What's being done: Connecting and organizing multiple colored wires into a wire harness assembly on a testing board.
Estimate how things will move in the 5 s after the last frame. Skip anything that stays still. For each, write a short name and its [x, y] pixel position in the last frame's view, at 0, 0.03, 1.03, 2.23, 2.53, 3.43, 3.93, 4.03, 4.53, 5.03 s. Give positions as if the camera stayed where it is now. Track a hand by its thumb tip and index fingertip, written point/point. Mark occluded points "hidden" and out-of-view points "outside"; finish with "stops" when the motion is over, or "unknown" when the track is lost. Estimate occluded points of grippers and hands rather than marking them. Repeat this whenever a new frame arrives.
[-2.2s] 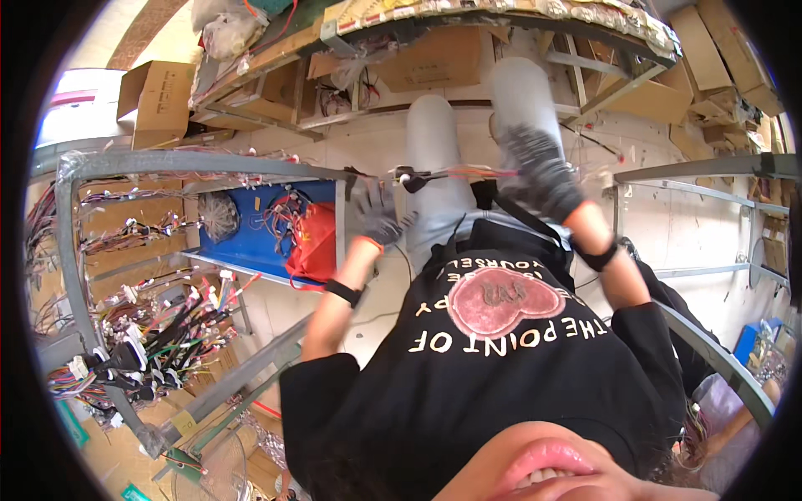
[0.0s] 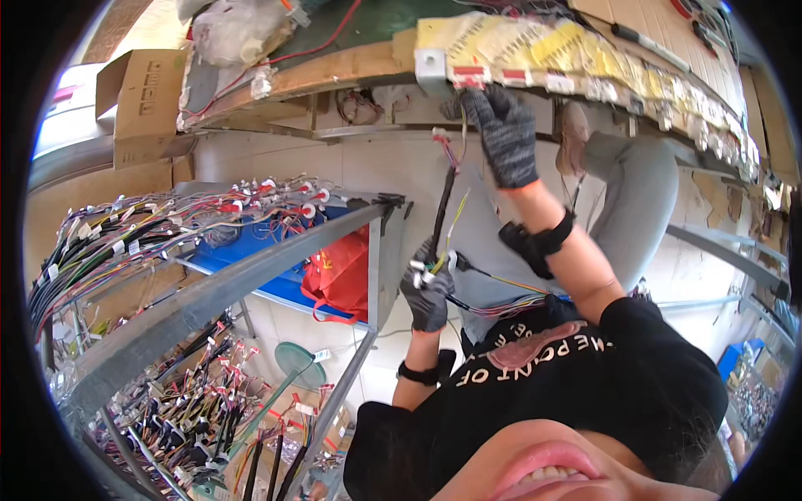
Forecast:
multicolored wire harness with white connectors: [459, 288] [457, 293] [490, 278] [496, 267] [497, 267] [497, 282] [505, 278] [506, 276] [514, 274] [521, 280]
left hand: [440, 270]/[434, 250] [438, 270]/[434, 252] [469, 252]/[489, 234] [482, 230]/[501, 213] [484, 231]/[502, 217] [479, 237]/[499, 215] [485, 227]/[503, 213] [487, 227]/[506, 210] [498, 226]/[517, 203] [500, 229]/[518, 211]
right hand: [476, 98]/[469, 97] [481, 104]/[474, 98] [561, 150]/[583, 128] [506, 105]/[502, 104] [502, 101]/[499, 104] [530, 113]/[509, 108] [543, 107]/[531, 105] stops

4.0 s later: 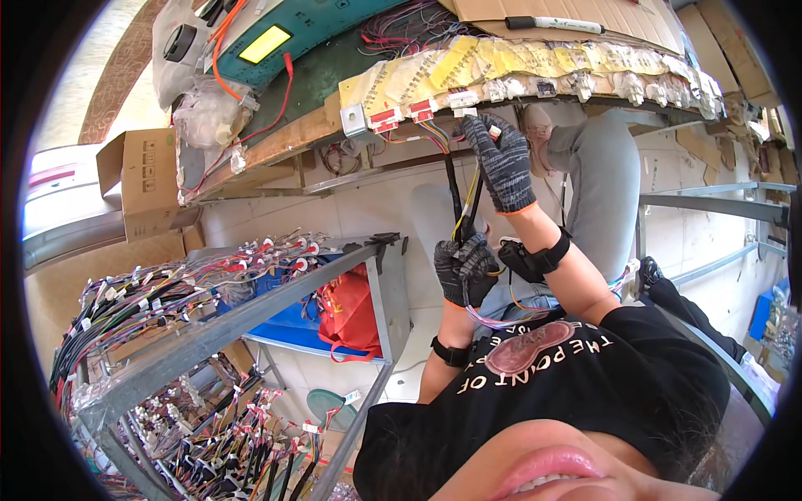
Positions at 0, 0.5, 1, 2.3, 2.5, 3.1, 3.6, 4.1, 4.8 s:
multicolored wire harness with white connectors: [474, 286] [481, 282] [489, 286] [521, 237] [521, 237] [538, 238] [543, 237] [543, 209] [538, 219]
left hand: [453, 244]/[466, 225] [463, 241]/[475, 216] [465, 243]/[479, 223] [469, 239]/[473, 235] [464, 242]/[477, 246] [487, 242]/[492, 240] [510, 194]/[509, 170] [536, 184]/[530, 154] [488, 243]/[489, 228]
right hand: [470, 122]/[462, 125] [468, 119]/[465, 122] [471, 118]/[465, 126] [500, 128]/[488, 117] [501, 120]/[488, 118] [493, 124]/[483, 120] [537, 145]/[539, 137] [535, 127]/[527, 127] [531, 116]/[527, 123]

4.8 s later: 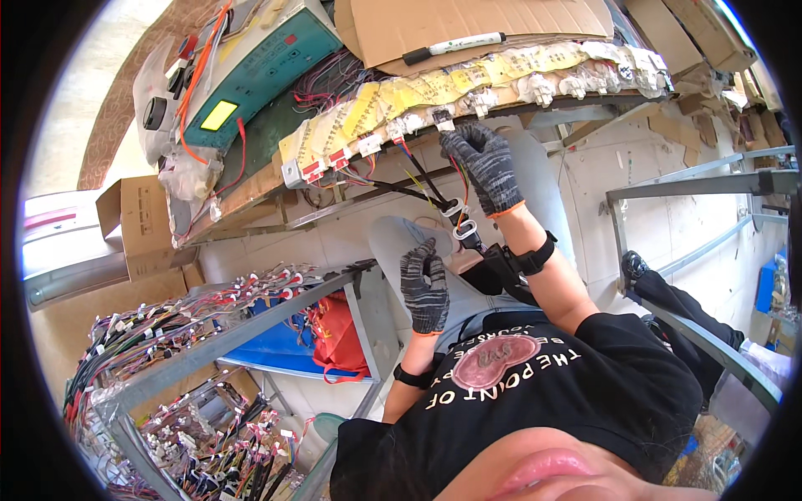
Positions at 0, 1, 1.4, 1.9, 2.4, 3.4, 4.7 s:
multicolored wire harness with white connectors: [466, 233] [528, 293] [506, 247] [509, 239] [538, 241] [523, 170] [548, 181]
left hand: [432, 259]/[431, 246] [513, 292]/[522, 286] [501, 259]/[499, 252] [503, 220]/[504, 214] [513, 230]/[517, 224] [480, 141]/[490, 140] [473, 104]/[427, 76]
right hand: [446, 137]/[446, 144] [535, 334]/[525, 321] [585, 214]/[588, 206] [566, 251]/[560, 230] [619, 173]/[608, 158] [546, 129]/[559, 111] [588, 215]/[570, 203]

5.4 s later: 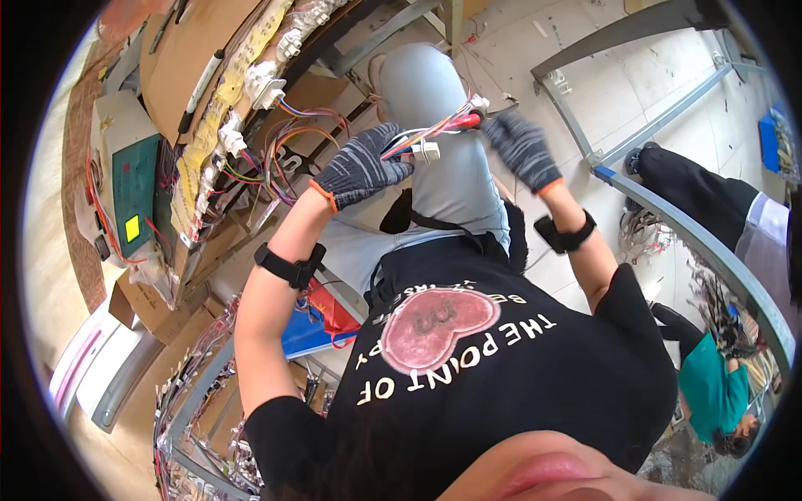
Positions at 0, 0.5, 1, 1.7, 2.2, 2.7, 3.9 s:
multicolored wire harness with white connectors: [401, 145] [343, 127] [300, 131] [307, 129] [365, 90] [353, 132] [348, 111]
left hand: [410, 166]/[409, 148] [419, 116]/[416, 96] [366, 93]/[359, 78] [341, 69]/[355, 65] [370, 72]/[355, 67] [497, 148]/[515, 135] [447, 102]/[454, 64]
right hand: [486, 130]/[492, 122] [447, 70]/[448, 51] [363, 40]/[356, 20] [469, 55]/[423, 59] [556, 67]/[552, 72] [542, 115]/[523, 108] outside

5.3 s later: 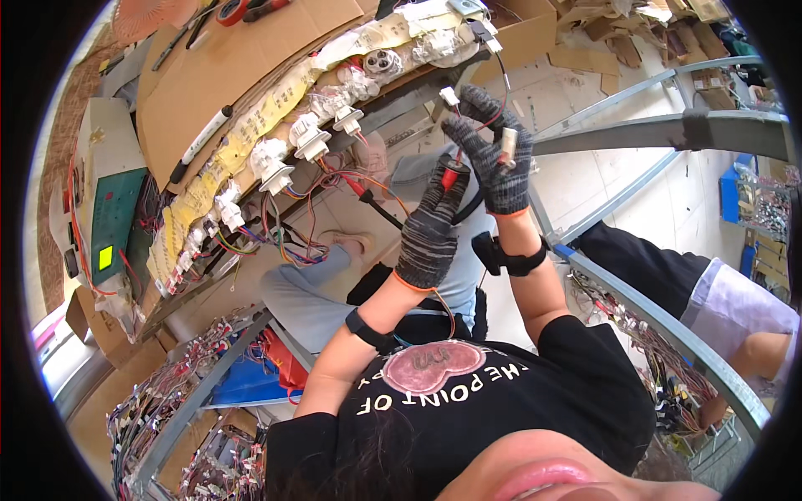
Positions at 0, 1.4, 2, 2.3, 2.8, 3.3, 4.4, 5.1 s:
multicolored wire harness with white connectors: [338, 185] [335, 175] [333, 178] [335, 178] [338, 189] [326, 191] [320, 195] [327, 197]
left hand: [444, 213]/[464, 172] [465, 192]/[476, 177] [458, 186]/[452, 170] [457, 189]/[443, 170] [450, 188]/[440, 162] [419, 198]/[417, 171] [422, 187]/[424, 158] [421, 161]/[439, 148]
right hand: [459, 123]/[469, 98] [456, 118]/[436, 84] [450, 76]/[449, 77] [447, 75]/[448, 79] [449, 73]/[454, 75] [406, 113]/[397, 113] [427, 91]/[414, 83] [411, 69]/[403, 46]

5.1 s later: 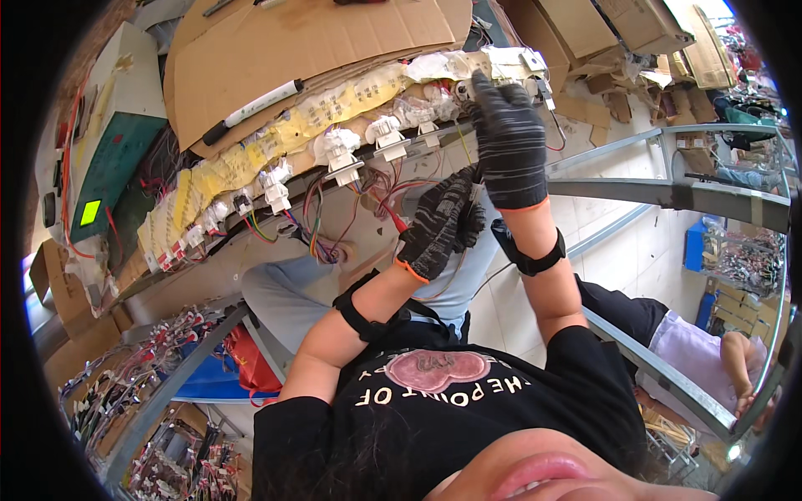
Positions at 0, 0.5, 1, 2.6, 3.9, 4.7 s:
multicolored wire harness with white connectors: [366, 200] [344, 213] [334, 221] [308, 235] [311, 221] [305, 222]
left hand: [459, 183]/[473, 174] [293, 267]/[293, 256] [267, 227]/[260, 215] [221, 284]/[239, 286] [196, 240]/[202, 233] [198, 230]/[201, 231]
right hand: [479, 102]/[478, 80] [473, 91]/[475, 68] [476, 96]/[482, 64] [317, 265]/[302, 242] [208, 226]/[206, 226] [282, 246]/[296, 243]

